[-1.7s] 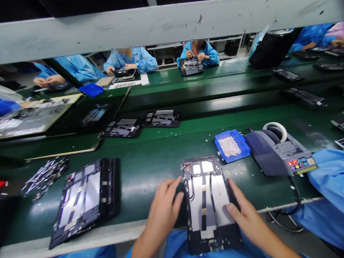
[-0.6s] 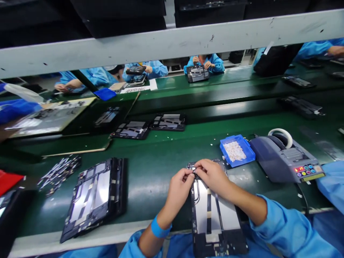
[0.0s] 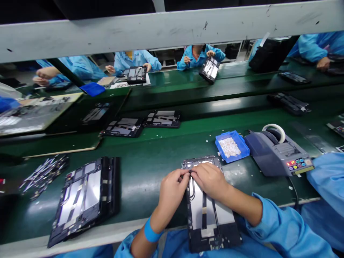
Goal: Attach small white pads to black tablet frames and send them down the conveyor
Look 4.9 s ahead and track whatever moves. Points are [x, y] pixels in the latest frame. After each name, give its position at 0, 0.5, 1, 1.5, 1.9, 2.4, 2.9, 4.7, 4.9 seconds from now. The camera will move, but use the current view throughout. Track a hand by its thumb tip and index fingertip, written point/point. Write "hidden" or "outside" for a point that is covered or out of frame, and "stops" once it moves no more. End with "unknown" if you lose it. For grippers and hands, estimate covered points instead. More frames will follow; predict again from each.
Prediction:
small piece of tape: hidden hidden hidden hidden hidden hidden hidden [278, 173] [225, 172]
left hand: [186, 174]/[189, 174] [188, 176]/[191, 178] [187, 172]/[188, 174] [187, 176]/[189, 178] [188, 175]/[189, 178] [178, 173]/[181, 171] [182, 173]/[187, 166] unknown
right hand: [193, 172]/[192, 173] [193, 173]/[190, 174] [229, 148]/[230, 153] [192, 173]/[193, 176] [202, 166]/[201, 170] [201, 159]/[201, 163] [193, 163]/[196, 169] [279, 175]/[279, 180] [227, 174]/[227, 177]

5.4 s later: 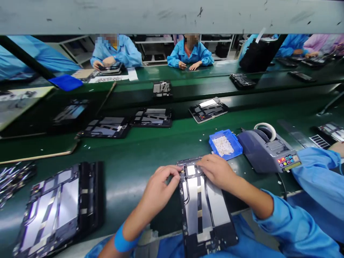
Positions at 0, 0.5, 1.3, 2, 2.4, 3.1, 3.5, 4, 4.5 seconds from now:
left hand: [177, 175]/[178, 179] [179, 179]/[181, 181] [181, 171]/[182, 174] [183, 164]/[184, 168] [184, 164]/[183, 169] [184, 165]/[184, 169] [182, 165]/[179, 160] [185, 163]/[183, 160] [174, 174]/[175, 167]
right hand: [201, 167]/[194, 167] [194, 168]/[188, 165] [194, 167]/[189, 165] [195, 167]/[190, 165] [195, 167]/[190, 166] [195, 167]/[190, 166] [195, 167]/[189, 165] [195, 167]/[191, 166] [195, 168]/[186, 164]

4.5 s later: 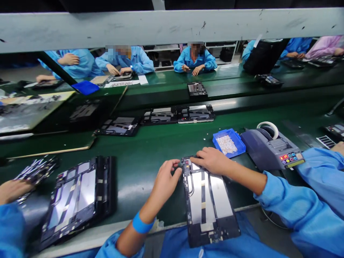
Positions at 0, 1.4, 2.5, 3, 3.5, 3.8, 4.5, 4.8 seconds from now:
black tablet frame: [209, 199] [56, 204] [59, 199] stops
black tablet frame: [195, 113] [193, 112] [206, 200] stops
left hand: [179, 168]/[180, 162] [33, 210]/[33, 207] [183, 191]/[186, 172] [180, 162]/[187, 164] [184, 170]/[184, 165] [183, 168]/[185, 169] [183, 169]/[182, 170] [184, 169]/[181, 171]
right hand: [199, 163]/[191, 160] [204, 107]/[205, 110] [233, 196]/[226, 191] [206, 170]/[201, 171] [187, 163]/[185, 163] [187, 168]/[186, 169] [229, 144]/[230, 147] [189, 169]/[189, 172]

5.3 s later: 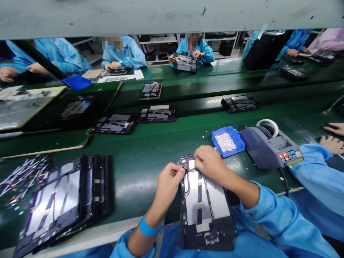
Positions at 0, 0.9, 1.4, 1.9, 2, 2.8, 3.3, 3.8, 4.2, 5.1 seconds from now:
black tablet frame: [205, 201] [205, 200] [205, 201] [205, 199] [205, 201] [206, 184] [211, 200] [204, 201] stops
small piece of tape: hidden hidden hidden hidden hidden [285, 163] [236, 169] hidden hidden hidden
left hand: [184, 168]/[182, 171] [177, 169]/[182, 162] [177, 169]/[185, 164] [179, 159]/[184, 156] [183, 159]/[186, 159] [193, 158]/[185, 160] [212, 176]/[208, 170] [174, 170]/[175, 174] [180, 173]/[182, 175] [184, 160]/[185, 163]
right hand: [200, 157]/[199, 161] [190, 158]/[191, 164] [190, 160]/[190, 162] [195, 168]/[185, 167] [197, 167]/[186, 165] [293, 161]/[292, 167] [239, 171]/[236, 174] [199, 163]/[191, 162] [193, 163]/[187, 160] [193, 162]/[189, 160]

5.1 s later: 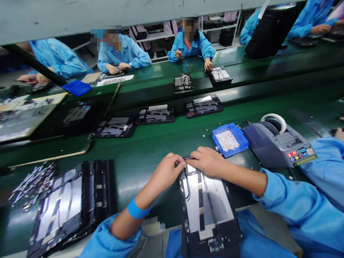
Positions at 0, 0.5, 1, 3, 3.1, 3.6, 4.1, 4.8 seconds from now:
black tablet frame: [207, 206] [208, 206] [209, 205] [36, 218] [2, 241] stops
black tablet frame: [203, 105] [203, 105] [203, 105] [190, 107] [191, 106] [208, 217] [207, 209] [206, 207]
left hand: [183, 163]/[184, 166] [183, 162]/[185, 165] [184, 162]/[180, 161] [39, 197]/[32, 196] [69, 197]/[72, 183] [182, 185]/[185, 171] [181, 183]/[180, 165] [179, 162]/[184, 164]
right hand: [193, 164]/[188, 163] [194, 164]/[189, 162] [194, 164]/[189, 162] [202, 100]/[204, 103] [202, 98]/[203, 100] [259, 241]/[225, 198] [237, 204]/[230, 183] [188, 158]/[183, 159]

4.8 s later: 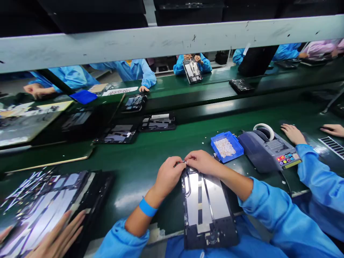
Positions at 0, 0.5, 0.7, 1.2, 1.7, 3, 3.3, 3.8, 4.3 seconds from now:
left hand: [181, 166]/[185, 167] [181, 169]/[186, 172] [182, 170]/[183, 163] [184, 170]/[186, 171] [186, 170]/[186, 171] [176, 169]/[178, 167] [177, 170]/[182, 167] [177, 171]/[185, 165] [175, 166]/[184, 161]
right hand: [189, 162]/[185, 162] [186, 166]/[185, 168] [187, 165]/[187, 166] [188, 166]/[187, 167] [210, 152]/[211, 155] [194, 159]/[195, 165] [189, 160]/[193, 166] [189, 161]/[191, 165] [194, 170]/[186, 169]

